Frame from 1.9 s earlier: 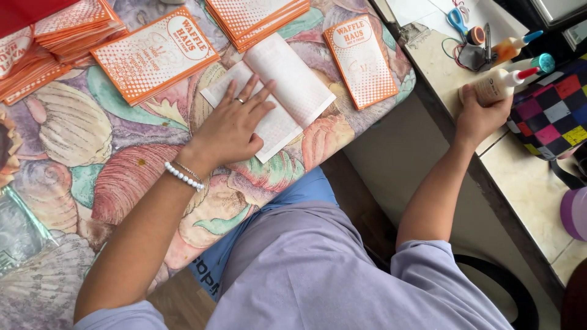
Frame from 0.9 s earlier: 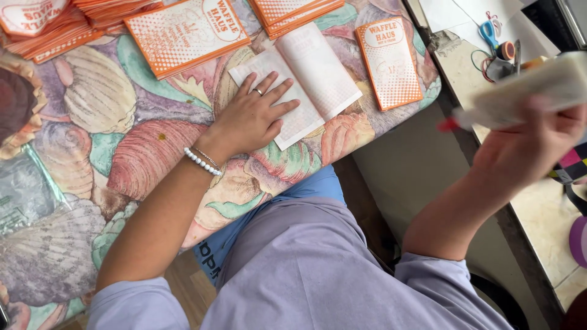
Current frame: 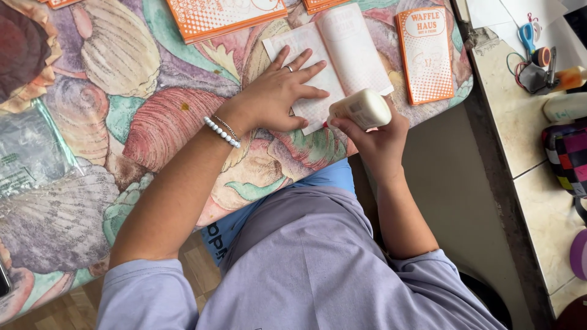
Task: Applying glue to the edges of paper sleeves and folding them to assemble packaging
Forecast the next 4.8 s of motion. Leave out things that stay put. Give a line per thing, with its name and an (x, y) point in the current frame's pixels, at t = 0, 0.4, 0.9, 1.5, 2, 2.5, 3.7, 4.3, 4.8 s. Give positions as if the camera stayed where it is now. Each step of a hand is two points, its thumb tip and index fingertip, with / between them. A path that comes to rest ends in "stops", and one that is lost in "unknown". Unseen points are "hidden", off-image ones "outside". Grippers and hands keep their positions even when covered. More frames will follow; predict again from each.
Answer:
white glue bottle with red tip: (361, 110) (350, 118) (360, 113) (344, 120) (353, 118) (357, 119) (490, 108) (406, 120) (364, 133)
orange and white paper sleeve: (329, 68) (327, 68) (327, 67) (326, 68) (327, 69) (327, 69) (326, 80) (319, 78) (314, 80)
left hand: (303, 128)/(328, 96) (302, 126)/(328, 96) (301, 127)/(327, 96) (302, 128)/(327, 97) (303, 127)/(328, 96) (304, 127)/(328, 96) (299, 106)/(320, 85) (335, 116)/(335, 88) (311, 142)/(318, 107)
right hand: (334, 120)/(361, 113) (328, 115)/(348, 118) (344, 107)/(361, 117) (327, 113)/(345, 118) (338, 111)/(356, 118) (343, 110)/(359, 118) (498, 99)/(488, 105) (386, 117)/(404, 116) (347, 129)/(368, 121)

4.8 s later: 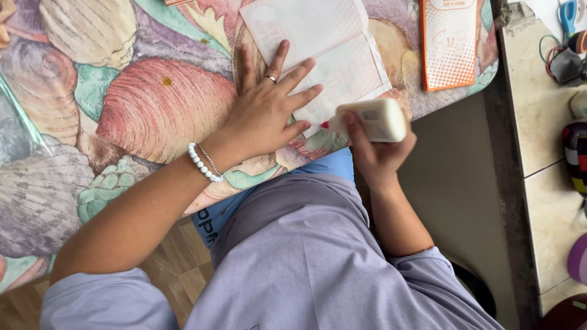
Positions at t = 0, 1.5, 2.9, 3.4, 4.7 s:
white glue bottle with red tip: (370, 121) (401, 108) (462, 87) (570, 121) (579, 121)
orange and white paper sleeve: (317, 55) (318, 56) (320, 57) (325, 52) (336, 88)
left hand: (310, 127)/(321, 88) (308, 129)/(321, 88) (309, 127)/(321, 89) (302, 55)/outside (310, 99)/(307, 49)
right hand: (351, 115)/(376, 107) (386, 102)/(423, 106) (451, 75)/(478, 72) (567, 129)/(573, 102) (573, 117)/outside

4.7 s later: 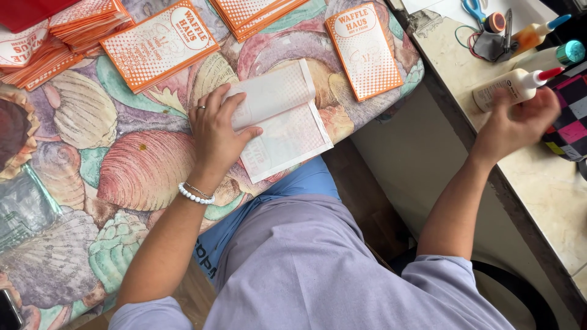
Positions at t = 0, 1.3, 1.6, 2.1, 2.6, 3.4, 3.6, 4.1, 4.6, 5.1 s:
orange and white paper sleeve: (278, 119) (279, 132) (286, 140) (306, 136) (271, 160) (231, 178) (238, 178) (246, 168) (256, 156) (260, 142)
left hand: (260, 133)/(243, 97) (183, 124)/(172, 63) (254, 123)/(253, 104) (287, 144)/(280, 136) (251, 151)/(246, 141) (220, 180)/(221, 174) (202, 181)/(201, 180) (213, 168)/(207, 148) (199, 162)/(198, 157) (193, 138)/(194, 130)
right hand: (503, 89)/(539, 88) (338, 74)/(329, 54) (356, 103)/(336, 88) (349, 125)/(382, 87) (285, 154)/(324, 85) (227, 174)/(233, 164) (282, 143)/(286, 137) (282, 160)/(272, 109) (307, 123)/(338, 68) (285, 95)/(292, 85)

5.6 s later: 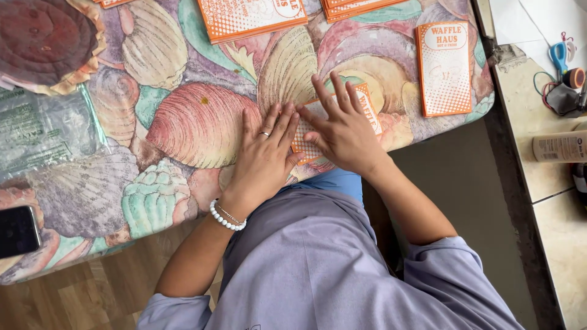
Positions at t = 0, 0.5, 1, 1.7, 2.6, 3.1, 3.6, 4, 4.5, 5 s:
orange and white paper sleeve: (334, 122) (338, 121) (367, 158) (442, 62) hidden hidden hidden hidden hidden hidden
thin stack of orange paper sleeves: (445, 69) (445, 69) (445, 69) (442, 65) (430, 26) outside outside outside hidden hidden
thick stack of orange paper sleeves: (360, 6) (360, 6) (360, 6) (360, 6) (360, 6) (360, 6) (360, 6) outside outside outside
left hand: (306, 154)/(300, 113) (296, 148)/(294, 112) (332, 178)/(334, 159) (437, 90)/(420, 62) (402, 54)/(404, 13) (385, 14)/outside (354, 41)/outside (345, 41)/outside outside outside
right hand: (303, 140)/(296, 106) (365, 98)/(358, 80) (360, 167)/(408, 138) (452, 60)/(494, 36) (422, 51)/(450, 24) outside outside outside outside outside

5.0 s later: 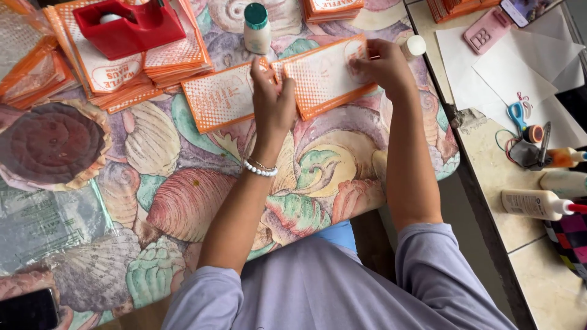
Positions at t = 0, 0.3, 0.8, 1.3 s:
thick stack of orange paper sleeves: (330, 77) (325, 79) (344, 62) (344, 65)
left hand: (286, 75)/(260, 56) (289, 83)/(263, 59) (312, 93)/(287, 38) (317, 82)/(309, 68)
right hand: (351, 62)/(352, 49) (334, 64)/(360, 38) (360, 64)/(365, 54) (365, 79)/(368, 37)

